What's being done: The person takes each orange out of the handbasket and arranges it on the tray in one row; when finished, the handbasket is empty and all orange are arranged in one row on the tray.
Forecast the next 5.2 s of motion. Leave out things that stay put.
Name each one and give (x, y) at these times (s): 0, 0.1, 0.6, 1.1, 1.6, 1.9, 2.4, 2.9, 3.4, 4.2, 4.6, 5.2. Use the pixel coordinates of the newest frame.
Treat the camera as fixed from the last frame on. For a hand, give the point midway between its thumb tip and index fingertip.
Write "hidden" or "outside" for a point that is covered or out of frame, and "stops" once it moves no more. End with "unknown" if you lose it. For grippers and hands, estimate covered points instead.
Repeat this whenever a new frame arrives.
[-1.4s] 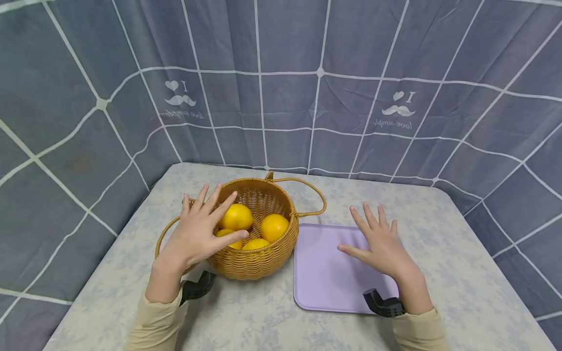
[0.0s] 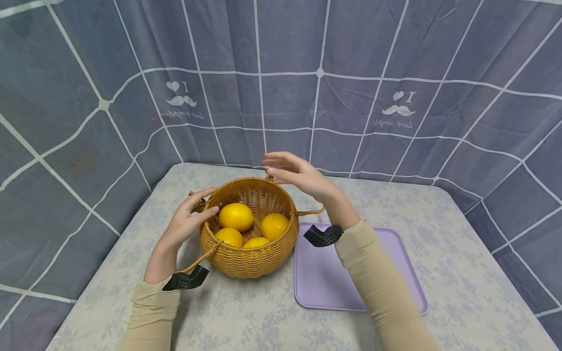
right hand: (265, 165) (257, 164) (229, 171) (222, 191) (221, 205) (220, 208) (223, 218) (227, 219) (233, 216) (230, 216) (234, 216) (231, 210)

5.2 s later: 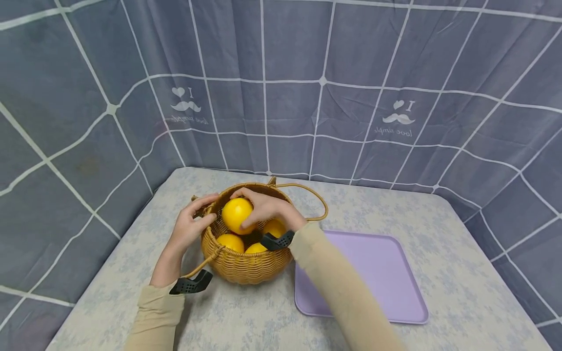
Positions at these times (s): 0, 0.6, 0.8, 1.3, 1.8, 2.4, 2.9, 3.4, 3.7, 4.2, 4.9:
yellow-orange citrus fruit: (239, 215) (262, 205) (276, 206) (310, 215) (320, 238) (315, 254) (311, 259) stops
right hand: (233, 213) (256, 196) (272, 197) (308, 207) (319, 230) (313, 247) (309, 252) (308, 251) (307, 250) (308, 249) (316, 229)

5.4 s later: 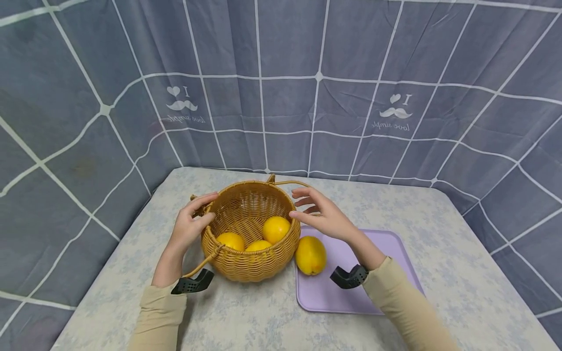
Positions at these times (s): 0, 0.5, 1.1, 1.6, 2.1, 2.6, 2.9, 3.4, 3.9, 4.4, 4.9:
yellow-orange citrus fruit: (277, 230) (277, 230) (277, 230) (277, 230) (277, 230) (271, 232) (271, 231) (266, 229) (254, 218) (266, 202) (300, 201)
right hand: (289, 203) (264, 204) (249, 220) (250, 227) (252, 233) (257, 235) (257, 234) (255, 235) (243, 216) (259, 193) (297, 190)

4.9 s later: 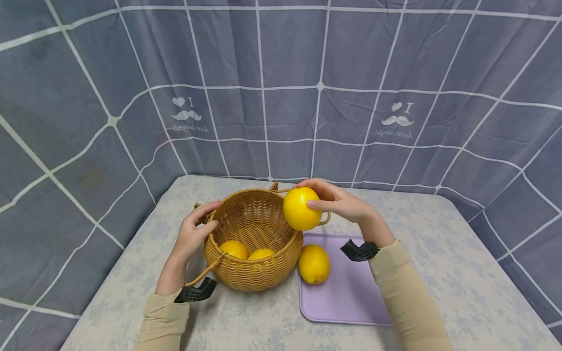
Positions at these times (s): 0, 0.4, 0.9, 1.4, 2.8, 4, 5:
yellow-orange citrus fruit: (302, 209) (324, 223) (346, 243) (354, 260) (346, 268) stops
right hand: (299, 197) (322, 212) (347, 231) (352, 247) (344, 264) (344, 264) (352, 248)

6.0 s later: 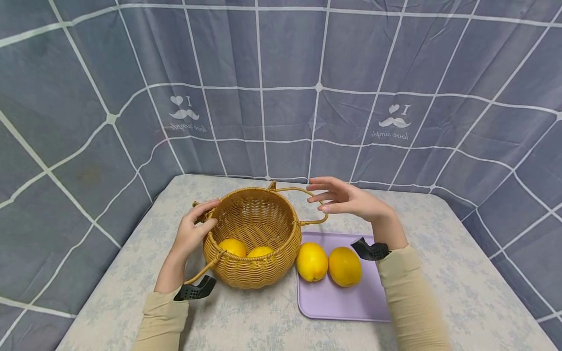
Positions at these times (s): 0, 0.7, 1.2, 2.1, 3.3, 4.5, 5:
right hand: (313, 197) (259, 198) (239, 212) (243, 239) (253, 259) (252, 256) (248, 249)

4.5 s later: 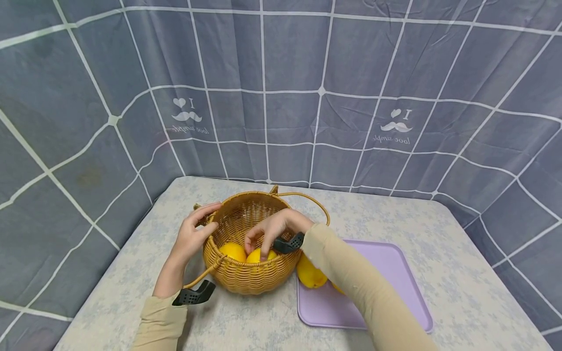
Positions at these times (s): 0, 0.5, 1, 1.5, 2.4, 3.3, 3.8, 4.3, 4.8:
yellow-orange citrus fruit: (261, 256) (258, 254) (248, 247) (250, 230) (322, 216) (383, 248) (383, 263) (379, 271) (380, 275)
right hand: (253, 259) (249, 252) (244, 239) (252, 220) (331, 211) (391, 248) (390, 263) (384, 270) (382, 273)

